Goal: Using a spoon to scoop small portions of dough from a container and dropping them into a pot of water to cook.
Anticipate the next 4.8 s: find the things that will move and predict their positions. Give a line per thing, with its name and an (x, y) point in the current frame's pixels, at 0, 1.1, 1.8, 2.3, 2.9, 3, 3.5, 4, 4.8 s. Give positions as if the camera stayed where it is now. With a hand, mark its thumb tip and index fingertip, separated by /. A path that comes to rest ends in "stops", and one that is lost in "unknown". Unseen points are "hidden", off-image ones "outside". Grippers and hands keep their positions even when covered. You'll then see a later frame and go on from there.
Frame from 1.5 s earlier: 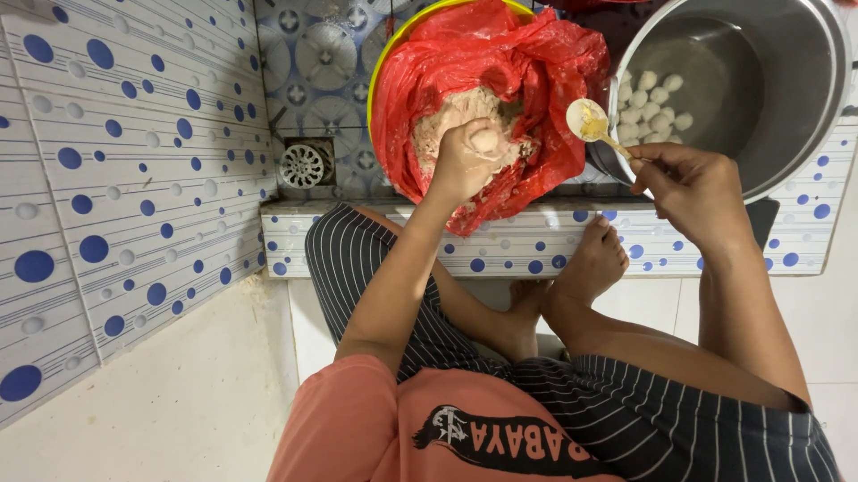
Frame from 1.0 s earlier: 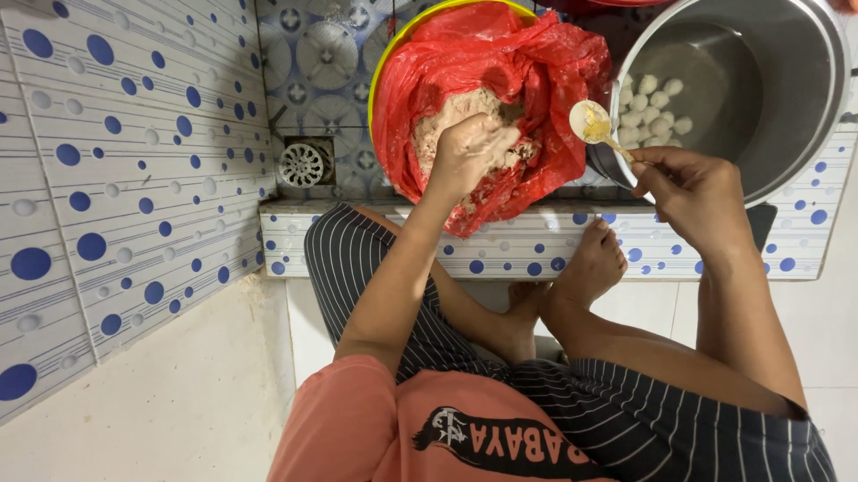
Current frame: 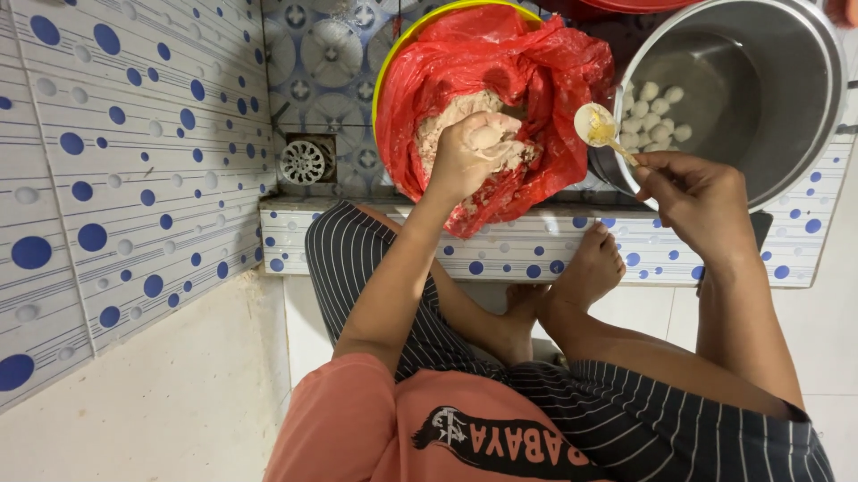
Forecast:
gold metal spoon: (611, 141) (548, 135) (524, 162) (680, 105) (672, 132) (676, 132) (694, 130) (689, 97) (530, 171)
small beige dough ball: (484, 137) (489, 146) (501, 149) (668, 85) hidden hidden hidden hidden hidden
left hand: (522, 150)/(515, 126) (536, 154)/(508, 136) (506, 158)/(501, 153) (480, 150)/(482, 152) (482, 152)/(475, 153) (484, 155)/(476, 154) (496, 138)/(475, 148) (514, 135)/(492, 103) (462, 105)/(484, 128)
right hand: (639, 172)/(634, 166) (594, 174)/(575, 156) (547, 186)/(536, 177) (700, 138)/(688, 128) (689, 157)/(679, 153) (696, 156)/(684, 159) (714, 155)/(702, 140) (695, 130)/(692, 121) (561, 196)/(545, 186)

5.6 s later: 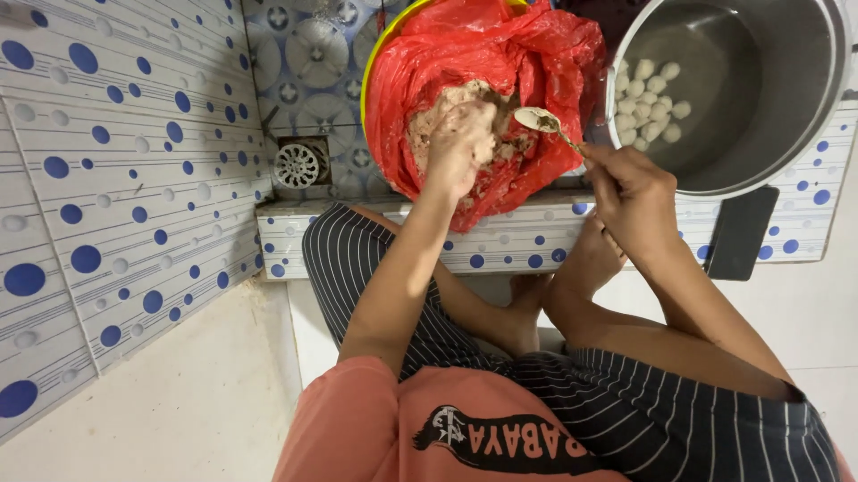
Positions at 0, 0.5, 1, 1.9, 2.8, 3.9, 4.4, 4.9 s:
gold metal spoon: (558, 131) (565, 131) (565, 130) (566, 130) (567, 131) (570, 130) (541, 126) (518, 144)
left hand: (486, 111)/(480, 106) (524, 135)/(504, 126) (517, 135)/(505, 122) (522, 137)/(507, 123) (517, 143)/(500, 136) (527, 152)/(509, 136) (526, 157)/(511, 139) (519, 148)/(507, 142)
right hand: (590, 162)/(580, 151) (590, 162)/(586, 151) (594, 159)/(588, 150) (594, 159)/(587, 150) (594, 162)/(589, 151) (597, 158)/(589, 149) (586, 165)/(573, 153) (563, 172)/(544, 161)

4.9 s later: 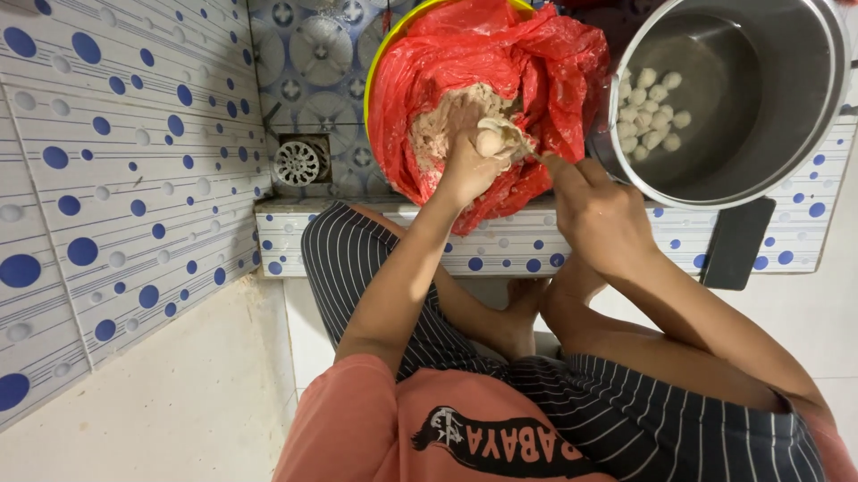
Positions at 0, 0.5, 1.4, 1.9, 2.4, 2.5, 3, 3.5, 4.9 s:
gold metal spoon: (523, 147) (540, 164) (667, 133) (683, 117) (707, 130) (705, 127) (704, 125) (699, 129) hidden
small beige dough ball: (489, 142) (517, 146) hidden hidden hidden hidden hidden hidden hidden
left hand: (523, 152)/(511, 146) (494, 150)/(494, 140) (459, 117)/(449, 99) (475, 135)/(491, 125) (456, 137)/(498, 109) (461, 139)/(498, 111) (470, 135)/(486, 134) (460, 155)/(491, 111) (458, 88)/(472, 97)
right hand: (567, 177)/(549, 165) (568, 191)/(560, 179) (694, 153)/(683, 143) (712, 148)/(700, 135) (725, 162)/(719, 148) (723, 159)/(718, 146) (724, 156)/(718, 142) (719, 160)/(712, 148) unknown

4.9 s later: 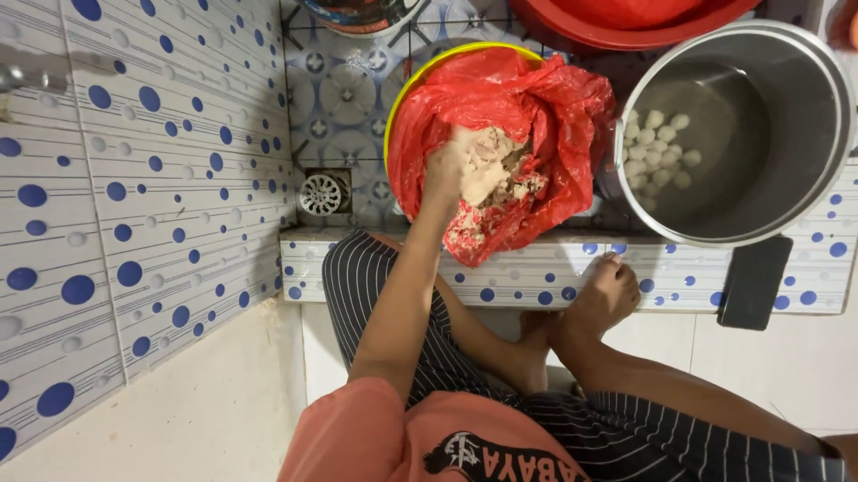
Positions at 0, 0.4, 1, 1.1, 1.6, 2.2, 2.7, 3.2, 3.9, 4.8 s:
gold metal spoon: hidden hidden hidden hidden (841, 189) (828, 183) (822, 178) (826, 176) (812, 159) (798, 154)
small beige dough ball: hidden hidden hidden hidden hidden (452, 166) (464, 161) (471, 162) (479, 160) (487, 157)
left hand: (454, 142)/(468, 149) (486, 181)/(470, 167) (472, 169)/(478, 159) (474, 182)/(474, 155) (465, 165)/(481, 162) (481, 175)/(475, 173) (497, 169)/(487, 147) (489, 149)/(492, 164) (505, 155)/(502, 172) (518, 172)/(514, 154)

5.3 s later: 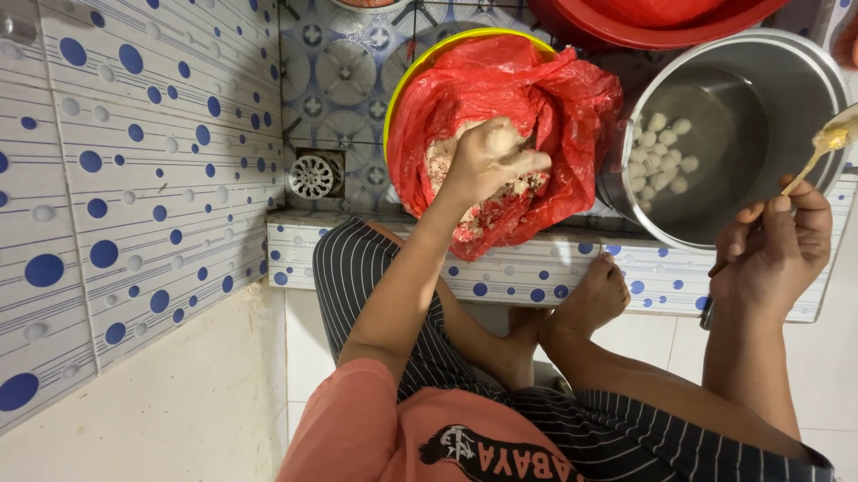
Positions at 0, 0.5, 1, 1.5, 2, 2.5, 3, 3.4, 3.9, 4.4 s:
gold metal spoon: (814, 159) (811, 156) (712, 148) (566, 151) (536, 161) (562, 176) (669, 163) (649, 187) (674, 173) (703, 157)
small beige dough ball: (499, 141) (501, 141) (508, 144) (513, 159) (507, 154) (542, 157) hidden hidden hidden hidden
left hand: (536, 159)/(523, 133) (537, 158)/(526, 131) (530, 137)/(524, 158) (534, 160)/(541, 142) (542, 166)/(528, 163) (504, 158)/(506, 155) (482, 149)/(483, 144) (491, 177)/(498, 162) (475, 173)/(478, 171) (484, 150)/(491, 140)
right hand: (779, 197)/(783, 189) (776, 196)/(782, 188) (709, 197)/(710, 182) (620, 195)/(601, 168) (584, 200)/(567, 180) (598, 206)/(587, 188) (690, 188)/(682, 174) (671, 194)/(665, 193) (703, 178)/(699, 181) (721, 186)/(711, 182)

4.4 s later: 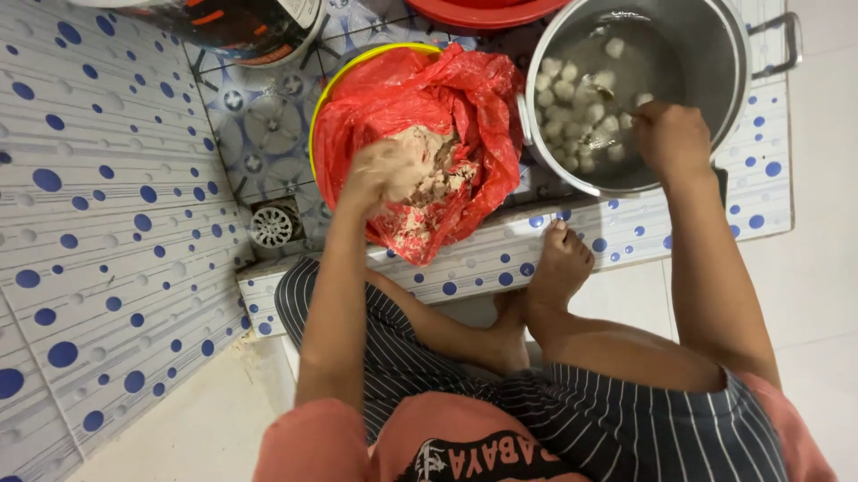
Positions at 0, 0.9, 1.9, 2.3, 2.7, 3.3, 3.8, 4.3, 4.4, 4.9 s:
gold metal spoon: (617, 102) (618, 113) (647, 75) (639, 75) (641, 78) (640, 77) (633, 78) (622, 80) (620, 81) (561, 100)
left hand: (400, 157)/(406, 146) (402, 157)/(397, 136) (383, 154)/(392, 158) (416, 162)/(401, 147) (403, 152)/(416, 149) (431, 163)/(419, 154) (431, 164)/(420, 149) (415, 149)/(419, 163) (432, 163)/(420, 150) (437, 171)/(422, 168)
right hand: (641, 124)/(633, 122) (644, 136)/(637, 125) (657, 106)/(653, 100) (652, 106)/(647, 99) (653, 108)/(649, 103) (652, 110)/(651, 108) (648, 112)/(643, 105) (638, 115)/(634, 106) (636, 115)/(632, 107) (586, 129)/(584, 121)

